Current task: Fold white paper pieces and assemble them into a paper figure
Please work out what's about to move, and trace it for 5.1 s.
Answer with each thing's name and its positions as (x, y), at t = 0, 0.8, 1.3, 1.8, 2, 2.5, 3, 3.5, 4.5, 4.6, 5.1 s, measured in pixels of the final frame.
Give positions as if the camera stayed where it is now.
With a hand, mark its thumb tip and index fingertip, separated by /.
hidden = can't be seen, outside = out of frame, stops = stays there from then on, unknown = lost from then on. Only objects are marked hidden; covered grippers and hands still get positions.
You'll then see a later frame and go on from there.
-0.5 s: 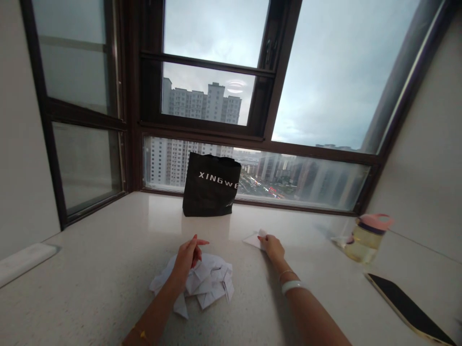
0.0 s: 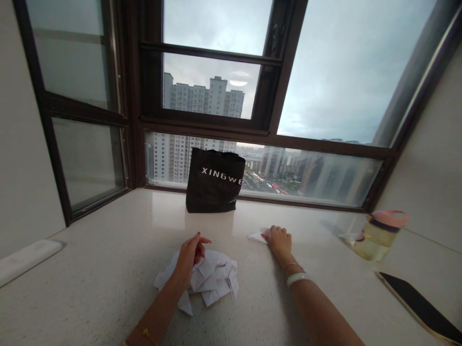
long white folded paper boat: hidden (216, 249) (215, 242) (214, 244) (203, 236) (178, 225) (182, 223) (192, 232) (214, 249) stops
long white folded paper boat: hidden hidden hidden hidden hidden (189, 253) (187, 252) (224, 241) (216, 251) stops
left hand: (202, 233)/(209, 245) (199, 232)/(206, 241) (201, 233)/(205, 235) (212, 242)/(214, 235) (199, 233)/(203, 228) (177, 227)/(179, 218) (177, 227)/(179, 216) (191, 233)/(192, 223) (218, 250)/(219, 239) (217, 248)/(219, 239) (214, 244)/(218, 237)
right hand: (265, 234)/(270, 233) (223, 259)/(228, 256) (231, 245)/(228, 245) (229, 242)/(229, 238) (225, 244)/(225, 239) (205, 269)/(207, 268) (196, 252)/(192, 251) (231, 249)/(226, 244) (228, 251)/(228, 252) stops

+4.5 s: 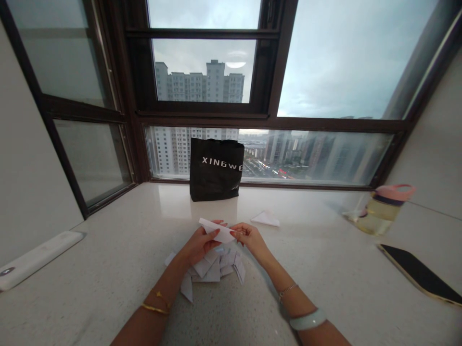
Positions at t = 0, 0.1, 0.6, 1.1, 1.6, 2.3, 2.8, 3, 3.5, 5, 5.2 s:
long white folded paper boat: (217, 231) (217, 231) (217, 231) (185, 211) (187, 213) (184, 212) (185, 213) (188, 215) (193, 217) (216, 231) (214, 234)
long white folded paper boat: hidden hidden hidden hidden hidden (204, 254) (204, 254) (201, 256) (212, 235) stops
left hand: (220, 231)/(221, 222) (220, 230)/(221, 222) (216, 226)/(220, 220) (177, 210)/(183, 203) (177, 210)/(184, 203) (174, 209)/(181, 202) (177, 209)/(183, 202) (181, 209)/(188, 204) (184, 211)/(191, 209) (203, 214)/(214, 215) (203, 215)/(210, 218)
right hand: (230, 232)/(231, 233) (230, 233)/(230, 233) (231, 231)/(231, 234) (207, 263)/(206, 243) (226, 236)/(218, 231) (218, 243)/(213, 250) (219, 243)/(218, 230) (209, 263)/(207, 254) (223, 235)/(217, 235) (228, 228)/(228, 229) (226, 230)/(225, 230)

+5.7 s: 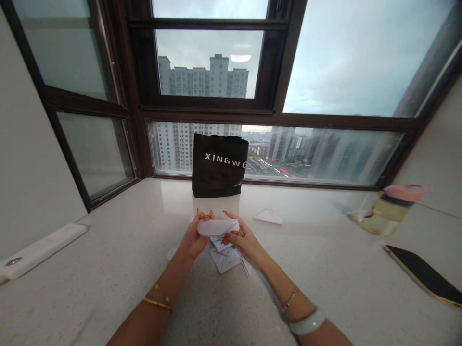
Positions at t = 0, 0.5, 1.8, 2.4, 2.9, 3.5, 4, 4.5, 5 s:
long white folded paper boat: (218, 227) (219, 228) (261, 221) (269, 224) (278, 226) stops
white folded paper square: hidden hidden (249, 242) (249, 242) (248, 242) (241, 234) (247, 224) (229, 231) (229, 234)
white folded paper square: (220, 244) (220, 244) (220, 244) (220, 244) (220, 244) (220, 244) (218, 238) (227, 229) (230, 232)
left hand: (199, 213)/(201, 216) (205, 215)/(207, 209) (203, 219)/(205, 210) (201, 219)/(202, 210) (204, 218)/(205, 210) (220, 245)/(211, 237) (217, 233)/(211, 221) (221, 222)/(221, 220) (227, 226)/(224, 224)
right hand: (227, 237)/(225, 216) (225, 235)/(223, 225) (270, 220)/(274, 222) (281, 228)/(286, 219) (248, 238)/(251, 229) (243, 221)/(241, 228) (255, 216)/(252, 218) (238, 223)/(233, 228) (233, 226)/(229, 227)

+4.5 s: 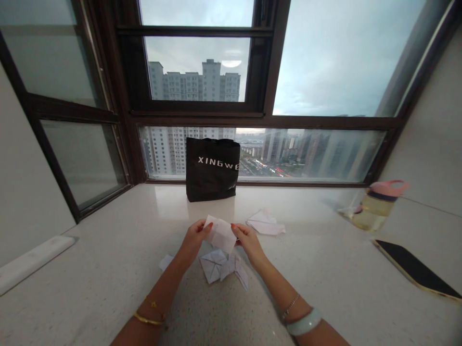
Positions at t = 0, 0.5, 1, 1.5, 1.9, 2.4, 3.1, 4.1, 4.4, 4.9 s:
white folded paper square: (222, 235) (222, 238) (214, 232) (215, 236) (192, 220) (194, 224) (205, 233) (208, 231) (208, 231) (220, 235)
white folded paper square: (214, 266) (214, 266) (214, 266) (214, 266) (213, 267) (217, 249) (222, 235) (222, 230) (225, 231) (222, 235)
left hand: (214, 226)/(215, 225) (220, 230)/(217, 228) (212, 224)/(204, 217) (217, 226)/(222, 228) (190, 213)/(192, 215) (194, 216)/(196, 220) (213, 225)/(215, 228) (211, 221)/(215, 215) (209, 219)/(214, 215) (218, 225)/(210, 214)
right hand: (231, 226)/(227, 232) (226, 230)/(223, 230) (225, 229)/(223, 234) (222, 231)/(224, 240) (212, 279)/(208, 258) (220, 253)/(211, 237) (229, 227)/(228, 235) (224, 233)/(223, 231) (224, 232)/(223, 230) (221, 237)/(219, 224)

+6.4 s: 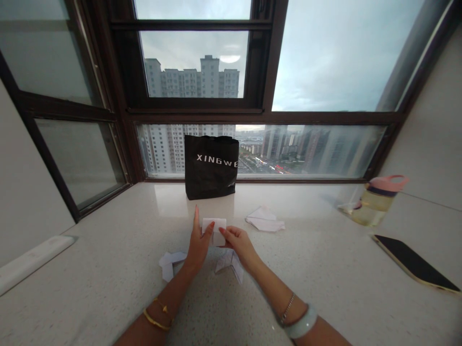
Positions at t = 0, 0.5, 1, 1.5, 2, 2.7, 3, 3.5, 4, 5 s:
white folded paper square: (214, 232) (217, 234) (261, 237) (270, 240) (274, 242) stops
V-shaped white folded paper: (230, 261) (230, 261) (230, 261) (230, 261) (229, 264) (238, 230) (241, 225) (232, 234) (228, 233) (218, 232)
V-shaped white folded paper: (216, 234) (216, 234) (216, 234) (216, 234) (216, 234) (219, 231) (222, 221) (228, 232) (226, 232) hidden
left hand: (214, 222)/(200, 207) (214, 222)/(222, 223) (203, 216)/(216, 217) (189, 215)/(198, 211) (203, 223)/(207, 219) (213, 239)/(210, 234) (218, 229)/(212, 215) (228, 241)/(224, 240) (223, 233)/(225, 232) (213, 220)/(221, 227)
right hand: (221, 228)/(219, 235) (223, 229)/(225, 238) (265, 231)/(276, 243) (278, 239)/(282, 242) (233, 260)/(236, 249) (235, 226)/(232, 223) (245, 220)/(243, 217) (234, 227)/(230, 224) (228, 232)/(229, 226) (227, 230)/(228, 231)

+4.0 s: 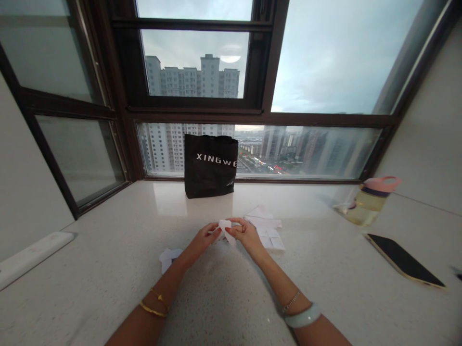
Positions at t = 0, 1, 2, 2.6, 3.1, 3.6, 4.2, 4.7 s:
V-shaped white folded paper: (226, 230) (217, 229) (210, 229) (215, 232) (218, 227) (220, 237) (241, 258) (275, 265)
left hand: (222, 230)/(224, 230) (212, 217)/(220, 225) unknown
right hand: (227, 229)/(227, 224) (226, 227)/(226, 228) (218, 229)/(221, 229) (217, 231)/(221, 220) (218, 231)/(222, 220) (221, 227)/(219, 232) (244, 247)/(244, 251) (275, 255)/(281, 263)

